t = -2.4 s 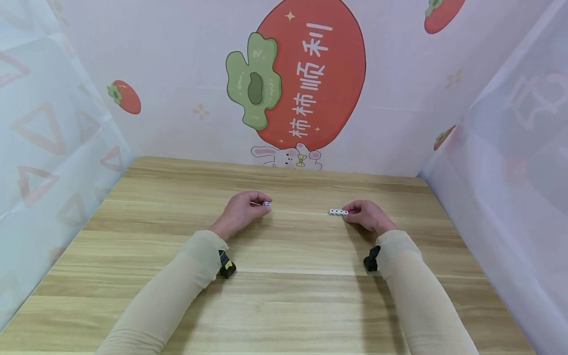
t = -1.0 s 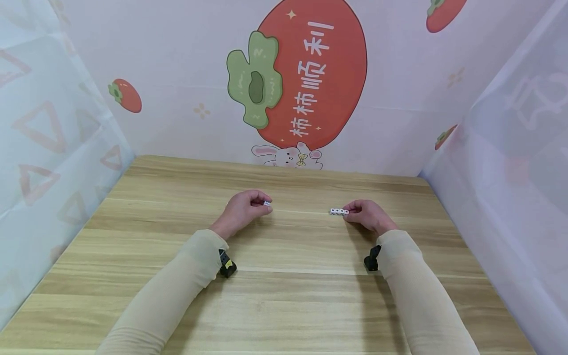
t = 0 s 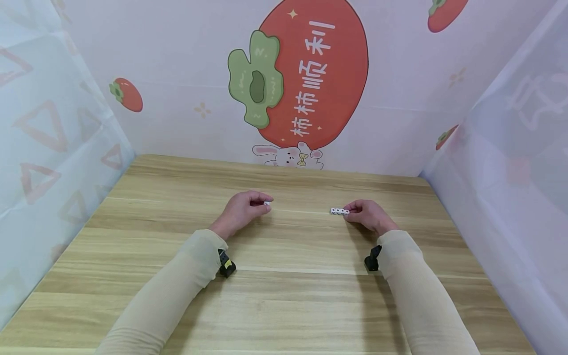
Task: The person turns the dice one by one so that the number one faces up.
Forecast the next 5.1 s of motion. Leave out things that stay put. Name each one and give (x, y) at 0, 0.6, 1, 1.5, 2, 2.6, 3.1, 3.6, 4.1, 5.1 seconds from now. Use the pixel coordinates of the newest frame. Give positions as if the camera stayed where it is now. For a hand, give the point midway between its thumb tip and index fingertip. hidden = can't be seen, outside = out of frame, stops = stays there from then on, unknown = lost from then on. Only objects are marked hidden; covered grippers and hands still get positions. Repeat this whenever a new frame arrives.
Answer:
small white die: (267, 203) (265, 204) (265, 204) (267, 205) (259, 199) (223, 193) (221, 202) (225, 204) stops
left hand: (267, 205) (266, 207) (266, 206) (265, 204) (255, 200) (220, 194) (218, 204) (220, 205) stops

